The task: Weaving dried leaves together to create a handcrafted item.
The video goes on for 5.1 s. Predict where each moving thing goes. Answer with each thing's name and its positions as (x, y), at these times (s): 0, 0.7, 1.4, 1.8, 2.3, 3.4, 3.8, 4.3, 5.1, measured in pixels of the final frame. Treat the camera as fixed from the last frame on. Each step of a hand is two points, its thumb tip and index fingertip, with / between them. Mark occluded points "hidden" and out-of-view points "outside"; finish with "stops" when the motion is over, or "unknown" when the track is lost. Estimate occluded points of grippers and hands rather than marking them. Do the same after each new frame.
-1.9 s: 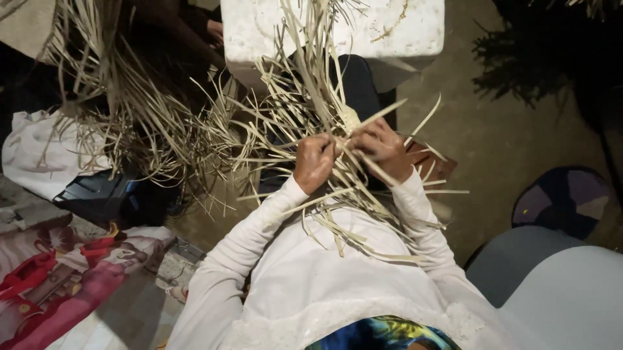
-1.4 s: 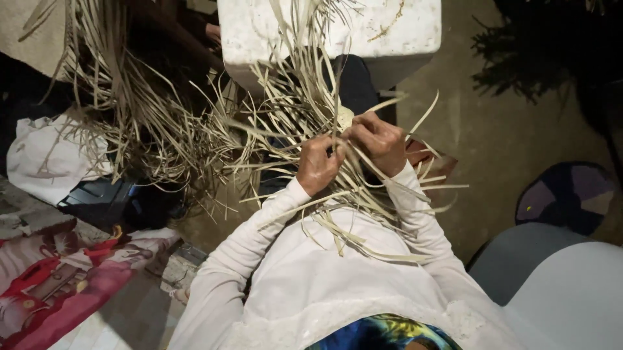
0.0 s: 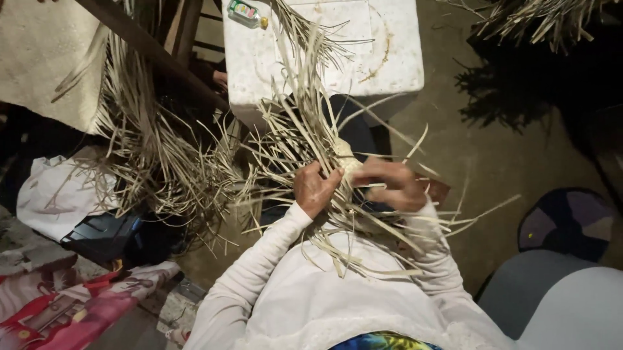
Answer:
partly woven dried leaf piece: (341, 159) (337, 164) (340, 161) (340, 163) (331, 160) (326, 160) (331, 162) (333, 157) (338, 160)
left hand: (338, 170)/(325, 178) (341, 175)/(331, 178) (341, 178)/(335, 182) (343, 164)/(335, 185) (328, 181)/(320, 190) (325, 178)/(328, 178) (326, 178)/(326, 179) (333, 180)/(333, 176) (338, 179)/(336, 184)
right hand: (369, 194)/(356, 173) (341, 179)/(337, 165) (408, 195)/(401, 171) (365, 167)/(362, 148) (348, 188)/(345, 165) (328, 166)/(331, 168) (342, 184)/(336, 180) (338, 171)/(338, 170) (345, 178)/(343, 171)

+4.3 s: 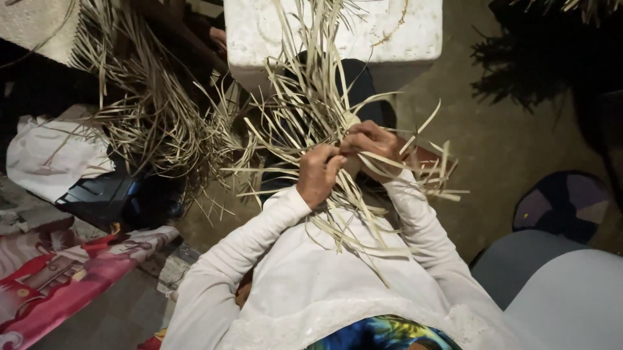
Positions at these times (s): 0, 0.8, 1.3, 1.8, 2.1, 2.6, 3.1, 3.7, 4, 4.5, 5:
left hand: (340, 156)/(340, 152) (346, 155)/(343, 160) (341, 153)/(344, 156) (353, 150)/(342, 161) (348, 153)/(341, 165) (345, 152)/(345, 153) (349, 147)/(345, 152) (349, 151)/(335, 146) (346, 154)/(341, 148) (343, 157)/(344, 147) (348, 135)/(336, 156)
right hand: (347, 147)/(347, 145) (354, 155)/(353, 147) (354, 163)/(354, 150) (359, 164)/(357, 154) (353, 150)/(354, 138) (350, 150)/(353, 144) (424, 170)/(429, 166) (356, 151)/(352, 144) (351, 153)/(349, 146) (366, 158)/(365, 150) (363, 146)/(359, 132)

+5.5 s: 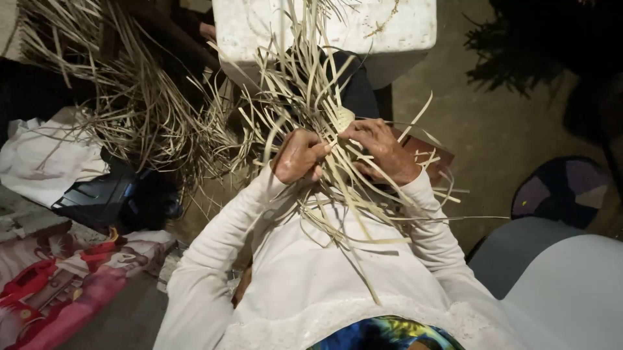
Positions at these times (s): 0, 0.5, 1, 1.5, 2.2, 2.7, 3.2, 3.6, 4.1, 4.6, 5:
left hand: (331, 151)/(321, 163) (334, 152)/(335, 150) (336, 149)/(338, 148) (336, 149)/(339, 150) (348, 148)/(340, 155) (339, 148)/(342, 148) (340, 150)/(340, 160) (339, 147)/(336, 153) (335, 145)/(335, 152) (346, 141)/(339, 140) (341, 143)/(338, 136)
right hand: (346, 165)/(344, 136) (337, 145)/(334, 140) (348, 170)/(345, 157) (340, 152)/(342, 138) (349, 136)/(352, 130) (347, 137)/(349, 133) (356, 148)/(354, 144) (346, 135)/(353, 135) (356, 142)/(350, 146) (370, 136)/(363, 129) (344, 136)/(347, 132)

